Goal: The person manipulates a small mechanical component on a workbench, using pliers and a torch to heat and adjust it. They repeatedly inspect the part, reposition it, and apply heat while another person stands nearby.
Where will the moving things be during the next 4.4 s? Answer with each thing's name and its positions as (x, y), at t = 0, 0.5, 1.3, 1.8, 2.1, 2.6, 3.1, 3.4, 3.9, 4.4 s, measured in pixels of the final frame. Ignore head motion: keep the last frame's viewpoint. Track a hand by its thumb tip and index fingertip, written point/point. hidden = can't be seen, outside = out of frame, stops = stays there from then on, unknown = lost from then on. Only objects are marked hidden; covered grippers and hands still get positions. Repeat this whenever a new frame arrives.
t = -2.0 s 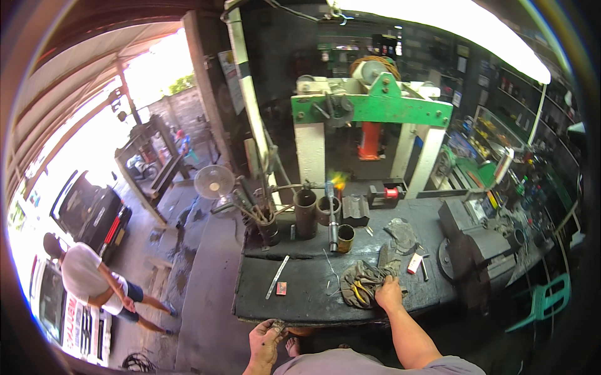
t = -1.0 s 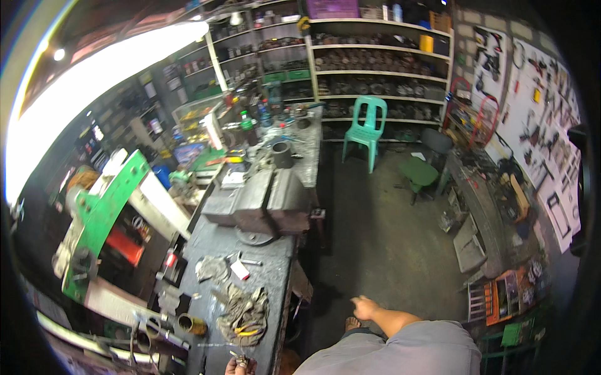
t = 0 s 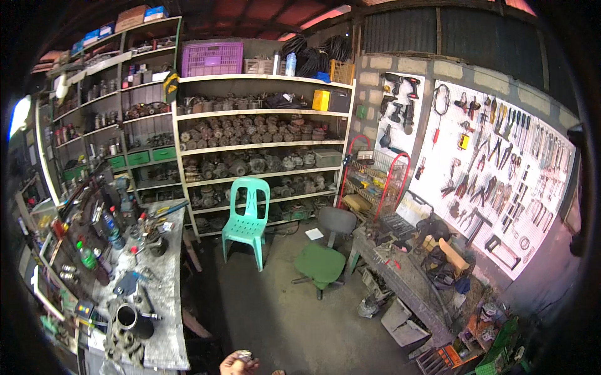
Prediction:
small metal mechanical component: (244, 357) (243, 252) (249, 189) (263, 166) (266, 163) (272, 159) stops
left hand: (244, 357)/(246, 352) (243, 252)/(244, 250) (251, 187)/(251, 190) (264, 164)/(264, 167) (272, 156)/(272, 159) (276, 156)/(275, 158) stops
right hand: outside (331, 338)/(336, 336) (306, 245)/(308, 244) (318, 169)/(318, 169) (325, 133)/(327, 133) (325, 130)/(328, 130) (323, 131)/(325, 130) (320, 131)/(323, 130) (307, 127)/(309, 125) (296, 152)/(297, 151)

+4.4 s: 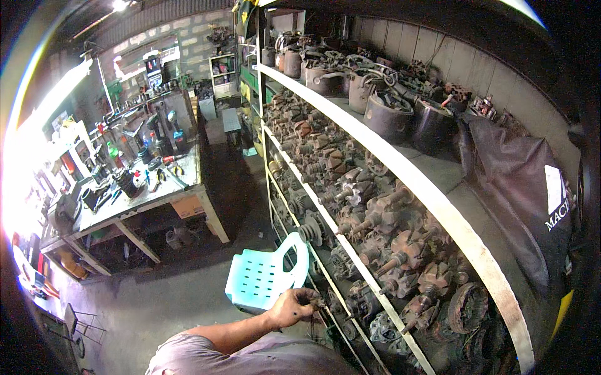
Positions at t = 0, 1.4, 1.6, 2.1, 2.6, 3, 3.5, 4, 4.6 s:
small metal mechanical component: (315, 303) (243, 282) (192, 261) (120, 284) (96, 270) (78, 297) (52, 285) (46, 281) (33, 270)
left hand: (318, 306)/(318, 303) (239, 284)/(246, 279) (191, 264)/(196, 259) (119, 282)/(121, 281) (96, 270)/(96, 269) (76, 294)/(78, 295) (51, 285)/(51, 285) (45, 281)/(45, 282) (33, 270)/(33, 269)
right hand: (429, 329)/(439, 326) (330, 328)/(347, 325) (283, 326)/(298, 323) (272, 272)/(278, 268) (175, 246)/(179, 243) (145, 251)/(149, 247) (91, 264)/(94, 263) (60, 264)/(62, 264) (46, 244)/(46, 243)

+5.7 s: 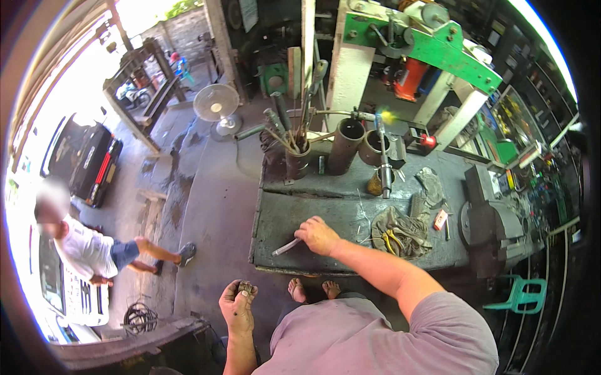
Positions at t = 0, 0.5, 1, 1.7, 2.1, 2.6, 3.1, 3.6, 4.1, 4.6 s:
small metal mechanical component: (246, 290) (270, 269) (305, 255) (308, 267) (313, 245) (299, 274) (310, 257) (308, 266) (312, 259) (328, 255)
copper-tipped soldering iron with dark handle: (383, 157) (383, 157) (383, 157) (423, 167) (415, 182) (407, 182) (423, 189) (387, 149) (384, 157) (384, 157)
flat silver solder bar: (289, 245) (302, 231) stops
left hand: (246, 291)/(244, 282) (268, 271)/(270, 261) (306, 258)/(306, 248) (308, 268)/(307, 259) (313, 250)/(314, 240) (299, 275)/(299, 267) (311, 261)/(310, 251) (309, 267)/(308, 259) (314, 262)/(313, 252) (328, 259)/(326, 249)
right hand: (304, 237)/(300, 236) (325, 265)/(324, 258) (381, 226)/(380, 222) (425, 203)/(428, 198) (423, 194)/(428, 193) (421, 194)/(427, 189) (428, 219)/(430, 210) (374, 170)/(375, 170) (391, 209)/(394, 197) (404, 233)/(404, 225)

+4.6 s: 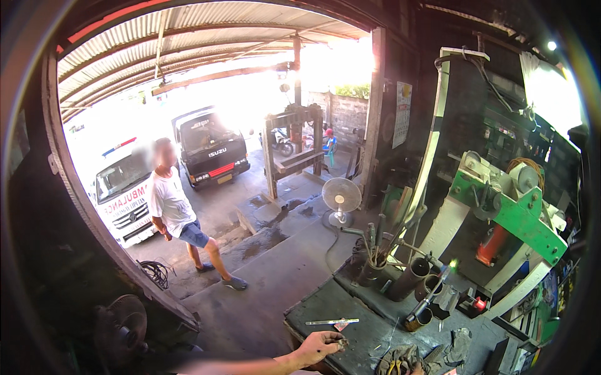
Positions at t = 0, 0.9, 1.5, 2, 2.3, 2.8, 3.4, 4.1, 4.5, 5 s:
small metal mechanical component: (341, 343) (330, 330) (340, 342) (356, 348) (354, 344) (351, 343) (354, 344) (350, 341) (349, 342) (329, 330)
left hand: (339, 345)/(344, 339) (330, 333)/(336, 327) (339, 343)/(344, 339) (356, 350)/(362, 344) (354, 347)/(359, 343) (351, 347)/(358, 341) (353, 347)/(359, 341) (350, 344)/(356, 339) (348, 343)/(353, 339) (329, 331)/(334, 327)
right hand: (409, 369)/(415, 364) (404, 374)/outside outside/(400, 374) (394, 372)/(396, 368) (395, 371)/(396, 368) (394, 372)/(395, 368) (394, 373)/(395, 370) (395, 374)/(396, 371) outside/(399, 374) (410, 268)/(414, 261)

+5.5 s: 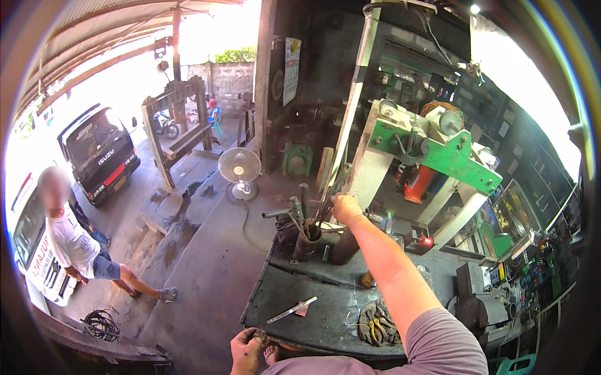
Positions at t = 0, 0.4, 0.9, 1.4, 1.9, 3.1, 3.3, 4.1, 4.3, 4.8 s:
small metal mechanical component: (259, 337) (261, 325) (267, 331) (261, 336) (259, 334) (277, 308) (277, 307) (281, 307) stops
copper-tipped soldering iron with dark handle: (388, 230) (388, 230) (388, 230) (388, 230) (388, 230) (405, 275) (390, 271) (425, 291) (381, 300) (347, 304)
left hand: (259, 339)/(262, 332) (260, 327)/(262, 320) (267, 334)/(266, 326) (262, 339)/(263, 331) (257, 337)/(258, 329) (274, 307)/(275, 303) (275, 306)/(276, 303) stops
right hand: (332, 209)/(334, 205) (334, 208)/(337, 205) (339, 206)/(339, 204) (329, 209)/(333, 205) (335, 207)/(335, 201) (429, 286)/(433, 281) (406, 272)/(408, 272) (441, 304)/(436, 306) (402, 316)/(404, 308) (366, 312)/(365, 300)

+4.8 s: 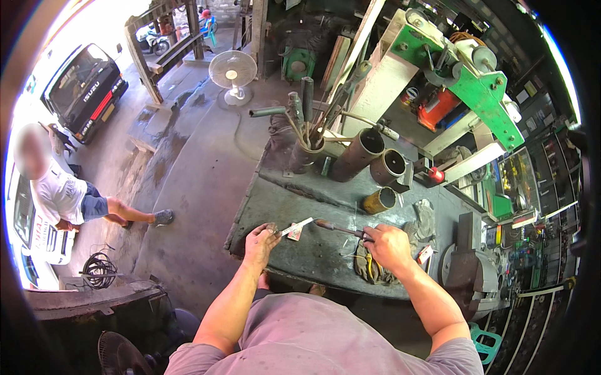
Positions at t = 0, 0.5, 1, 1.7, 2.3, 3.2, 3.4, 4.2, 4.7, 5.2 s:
small metal mechanical component: (272, 230) (273, 229) (272, 228) (272, 229) (271, 229) (328, 256) (329, 258) (298, 255) (275, 261) (287, 263)
copper-tipped soldering iron with dark handle: (346, 231) (344, 230) (345, 229) (346, 230) (346, 230) (408, 276) (409, 275) (417, 205) (387, 180) (381, 177)
left hand: (270, 229)/(271, 224) (270, 229)/(272, 224) (269, 229)/(272, 224) (270, 229)/(272, 224) (270, 230)/(272, 225) (321, 265)/(328, 245) (323, 266)/(330, 247) (296, 262)/(300, 245) (273, 269)/(273, 250) (284, 269)/(286, 253)
right hand: (367, 246)/(368, 231) (366, 245)/(366, 230) (367, 245)/(368, 231) (365, 245)/(367, 232) (368, 245)/(369, 231) (450, 300)/(454, 277) (453, 301)/(456, 278) (439, 237)/(441, 223) (393, 199)/(381, 199) (388, 196)/(380, 195)

